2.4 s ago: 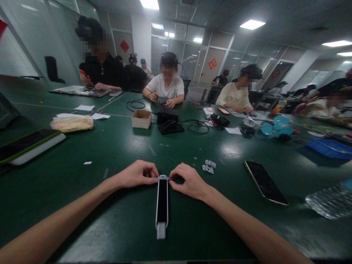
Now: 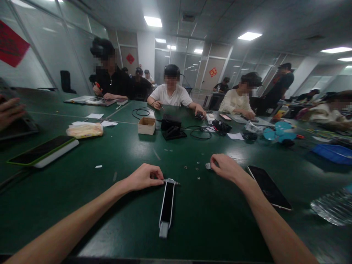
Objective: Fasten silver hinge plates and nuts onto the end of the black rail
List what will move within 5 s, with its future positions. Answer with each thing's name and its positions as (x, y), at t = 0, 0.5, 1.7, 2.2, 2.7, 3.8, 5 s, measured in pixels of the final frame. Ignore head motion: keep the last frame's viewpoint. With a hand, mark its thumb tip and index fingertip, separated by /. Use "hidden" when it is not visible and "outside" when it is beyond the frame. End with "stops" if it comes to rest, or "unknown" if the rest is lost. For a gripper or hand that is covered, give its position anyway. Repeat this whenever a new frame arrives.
black rail with silver frame: (167, 206) (167, 206) (174, 202) (174, 202) (174, 201) (173, 204) (172, 204)
silver hinge plate: (208, 166) (195, 168) (170, 180) (154, 174) (157, 177) (161, 183) hidden
silver hinge plate: (212, 167) (212, 167) (212, 167) (212, 167) (212, 167) (212, 167) (195, 173)
left hand: (164, 184)/(162, 182) (163, 182)/(163, 181) (171, 178)/(167, 175) (158, 166)/(158, 168) (159, 170)/(160, 171) (162, 174)/(163, 176) (160, 182)/(161, 182)
right hand: (212, 163)/(212, 165) (200, 164)/(198, 165) (175, 177)/(174, 179) (183, 175)/(180, 174) (183, 179)/(180, 180) (180, 183)/(179, 183) (190, 171)/(186, 169)

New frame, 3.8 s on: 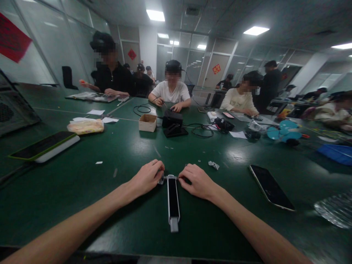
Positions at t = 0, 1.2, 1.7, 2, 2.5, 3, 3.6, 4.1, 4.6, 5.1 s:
silver hinge plate: (213, 166) (196, 171) (185, 177) (183, 179) (184, 181) (182, 180) (182, 181) (181, 182) (182, 179) (182, 179)
left hand: (162, 171)/(163, 173) (161, 180)/(161, 180) stops
right hand: (181, 181)/(180, 181) (191, 169)/(187, 167) (181, 179)/(177, 176) (179, 180)/(177, 177) (180, 182)/(176, 179) (180, 182)/(176, 178) (183, 179)/(178, 178) (181, 181)/(177, 178) (202, 165)/(198, 163) (203, 162)/(197, 160)

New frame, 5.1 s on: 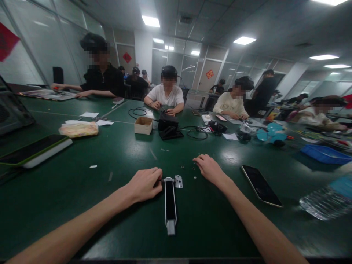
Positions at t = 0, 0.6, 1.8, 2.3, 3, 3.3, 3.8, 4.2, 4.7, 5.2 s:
small silver nut: hidden (183, 171) (184, 171) (184, 172) (183, 173) (182, 173) (177, 175) (177, 177) hidden hidden
right hand: (199, 163)/(193, 161) (185, 173)/(182, 172) (186, 174)/(183, 173) (199, 166)/(195, 164) (194, 167)/(193, 168) (183, 172)/(181, 174) (179, 176)/(176, 178) (179, 179)/(176, 179) (178, 181)/(175, 178) (197, 166)/(195, 163)

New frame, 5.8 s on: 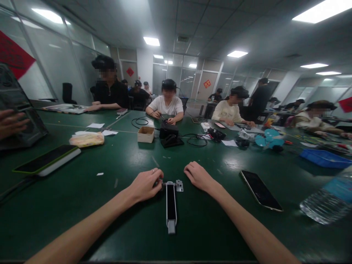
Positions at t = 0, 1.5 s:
left hand: (161, 182)/(162, 181) (168, 191)/(168, 186)
right hand: (186, 172)/(184, 174) (172, 186)/(168, 187)

